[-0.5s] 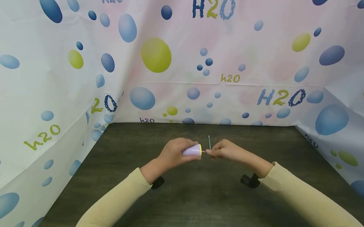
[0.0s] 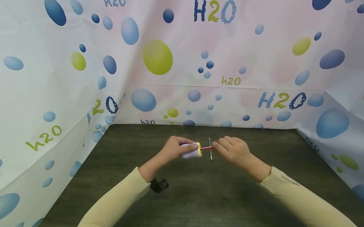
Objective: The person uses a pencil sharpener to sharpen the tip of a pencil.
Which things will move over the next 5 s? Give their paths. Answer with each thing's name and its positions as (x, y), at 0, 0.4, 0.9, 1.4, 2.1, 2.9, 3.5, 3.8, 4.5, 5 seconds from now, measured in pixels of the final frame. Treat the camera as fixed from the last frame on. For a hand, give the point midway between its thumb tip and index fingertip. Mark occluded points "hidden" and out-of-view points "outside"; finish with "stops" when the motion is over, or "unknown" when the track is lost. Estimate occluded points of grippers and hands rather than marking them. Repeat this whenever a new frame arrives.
red striped pencil: (212, 148) (211, 150) (213, 145) (214, 147) (217, 148) (213, 147) (214, 156) (213, 148) (215, 156) (213, 147)
left hand: (196, 146) (199, 151) (198, 145) (199, 149) (198, 147) (195, 148) (199, 154) (196, 148) (200, 155) (196, 146)
right hand: (212, 145) (209, 154) (212, 145) unknown

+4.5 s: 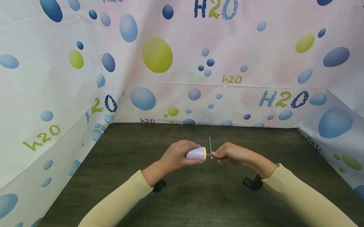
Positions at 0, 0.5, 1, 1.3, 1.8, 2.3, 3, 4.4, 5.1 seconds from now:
lavender pencil sharpener with yellow top: (197, 154) (194, 149) (195, 148) (195, 149) (192, 147) (191, 148) (194, 150) stops
red striped pencil: (215, 156) (214, 147) (215, 149) (214, 150) (212, 147) (210, 150) (213, 155) (213, 144) (212, 152)
left hand: (200, 155) (196, 146) (200, 151) (199, 151) (196, 146) (195, 150) (198, 152) (196, 145) (199, 151)
right hand: (215, 159) (212, 148) (212, 154) (209, 155) (210, 147) (207, 154) (209, 157) (209, 146) (210, 157)

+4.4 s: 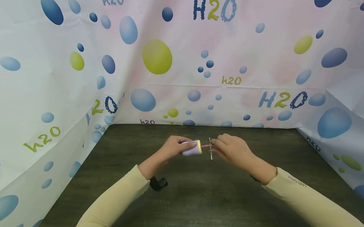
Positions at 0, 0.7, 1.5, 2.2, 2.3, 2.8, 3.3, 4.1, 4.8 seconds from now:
lavender pencil sharpener with yellow top: (192, 148) (194, 150) (198, 157) (194, 153) (193, 153) stops
red striped pencil: (212, 145) (212, 153) (217, 161) (214, 159) (214, 158) (211, 148) (212, 153) (210, 150) (210, 149)
left hand: (195, 146) (198, 152) (201, 157) (197, 154) (197, 154) (194, 146) (196, 151) (196, 151) (194, 148)
right hand: (209, 147) (209, 157) (214, 160) (210, 160) (210, 159) (209, 148) (208, 156) (208, 155) (208, 150)

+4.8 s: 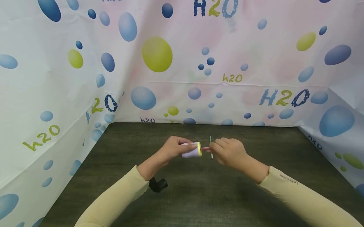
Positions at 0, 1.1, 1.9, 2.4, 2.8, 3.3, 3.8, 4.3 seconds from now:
left hand: (195, 147) (198, 153) (196, 150) (192, 147) (198, 150) (195, 148) (199, 153) (194, 145)
right hand: (209, 149) (208, 158) (208, 155) (206, 150) (210, 154) (207, 151) (211, 158) (209, 147)

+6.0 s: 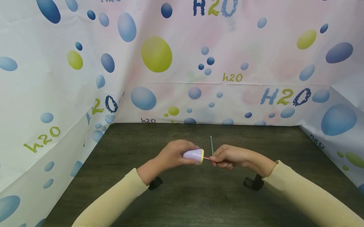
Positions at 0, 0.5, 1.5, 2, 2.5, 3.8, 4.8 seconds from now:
lavender pencil sharpener with yellow top: (193, 156) (191, 150) (190, 153) (178, 149) (171, 144) (173, 153) (169, 152)
red striped pencil: (214, 160) (212, 153) (213, 155) (217, 154) (225, 150) (218, 144) (193, 139)
left hand: (197, 156) (196, 152) (194, 154) (183, 150) (174, 145) (176, 154) (171, 153)
right hand: (213, 164) (209, 156) (211, 157) (222, 158) (230, 155) (216, 148) (191, 142)

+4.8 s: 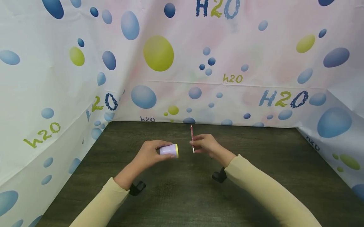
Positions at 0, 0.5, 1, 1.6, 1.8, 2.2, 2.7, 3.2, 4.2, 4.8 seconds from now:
lavender pencil sharpener with yellow top: (169, 151) (168, 151) (167, 151) (166, 151) (166, 151) (165, 151) (163, 148) (160, 143) (163, 131) (165, 126)
red striped pencil: (192, 139) (187, 143) stops
left hand: (171, 151) (170, 151) (170, 151) (169, 152) (169, 152) (168, 151) (164, 147) (160, 139) (161, 128) (164, 123)
right hand: (191, 141) (185, 146) (185, 147) (185, 148) (185, 149) (186, 149) (186, 152) (187, 159) stops

